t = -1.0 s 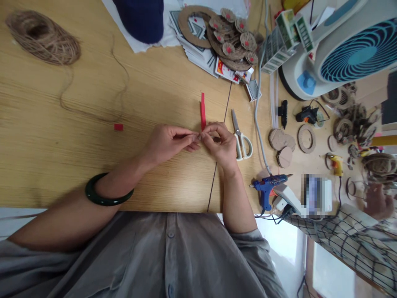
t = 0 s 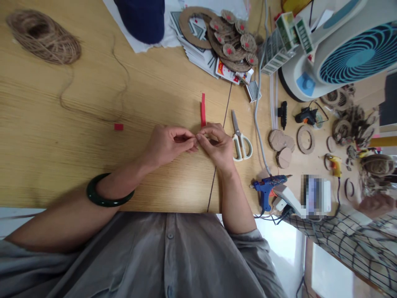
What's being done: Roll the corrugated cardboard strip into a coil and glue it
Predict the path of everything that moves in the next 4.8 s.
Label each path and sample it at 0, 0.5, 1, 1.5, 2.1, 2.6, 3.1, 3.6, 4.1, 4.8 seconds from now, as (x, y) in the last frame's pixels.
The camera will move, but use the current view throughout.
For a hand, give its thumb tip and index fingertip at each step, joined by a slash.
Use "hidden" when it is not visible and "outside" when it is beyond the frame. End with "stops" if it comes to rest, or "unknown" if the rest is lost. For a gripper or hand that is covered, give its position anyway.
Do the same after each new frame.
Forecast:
left hand: (199, 142)/(198, 143) (198, 132)/(198, 136) (198, 137)/(199, 135) (197, 138)/(199, 137) (196, 137)/(197, 136) (195, 135)/(195, 137) (196, 135)/(199, 137) (196, 139)/(199, 139) (195, 138)/(197, 141) (199, 139)/(200, 139)

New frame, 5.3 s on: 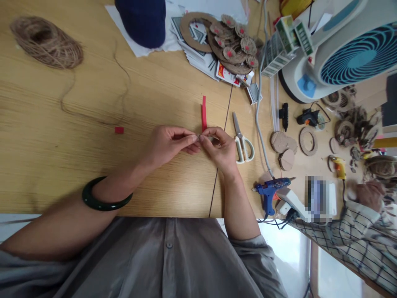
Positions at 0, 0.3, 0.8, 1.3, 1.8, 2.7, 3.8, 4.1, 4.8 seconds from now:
left hand: (200, 137)/(200, 140) (198, 137)/(199, 139) (198, 136)/(196, 137) (198, 138)/(198, 138) (197, 138)/(199, 138) (202, 141)/(201, 143) (199, 140)/(194, 139) stops

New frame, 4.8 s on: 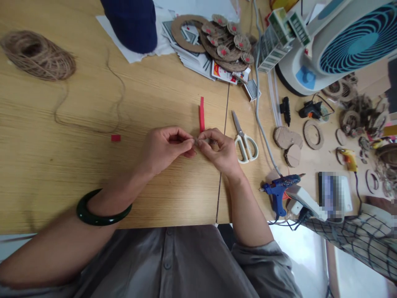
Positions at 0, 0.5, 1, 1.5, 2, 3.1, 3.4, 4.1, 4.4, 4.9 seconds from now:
corrugated cardboard strip: (197, 142) (197, 141) (198, 137) (200, 129) (200, 127) (200, 137) (201, 136) (207, 140) stops
left hand: (194, 142)/(192, 143) (196, 141)/(193, 143) (193, 136)/(191, 137) (182, 127)/(182, 128) (184, 123)/(181, 126) (198, 138)/(198, 128) (193, 134)/(193, 130) (198, 137)/(196, 137) (197, 135)/(197, 133) (197, 139)/(198, 141)
right hand: (195, 140)/(197, 142) (197, 140)/(198, 141) (198, 136)/(201, 137) (219, 121)/(215, 126) (220, 127)/(220, 127) (200, 138)/(205, 141) (204, 135)/(206, 136) (196, 138)/(200, 139) (199, 137)/(202, 139) (196, 139)/(199, 142)

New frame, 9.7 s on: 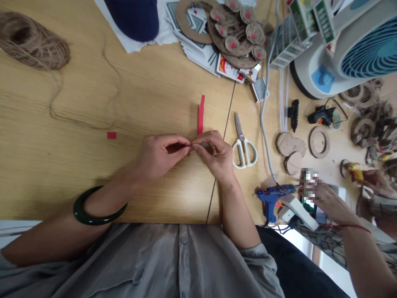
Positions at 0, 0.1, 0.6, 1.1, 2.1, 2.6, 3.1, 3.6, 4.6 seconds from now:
right hand: (191, 144)/(191, 147) (191, 143)/(193, 148) (191, 143)/(195, 146) (190, 143)/(193, 141) (191, 140)/(194, 144) (188, 141)/(194, 143) (192, 141)/(196, 143) (194, 138)/(197, 139) (189, 141)/(193, 142)

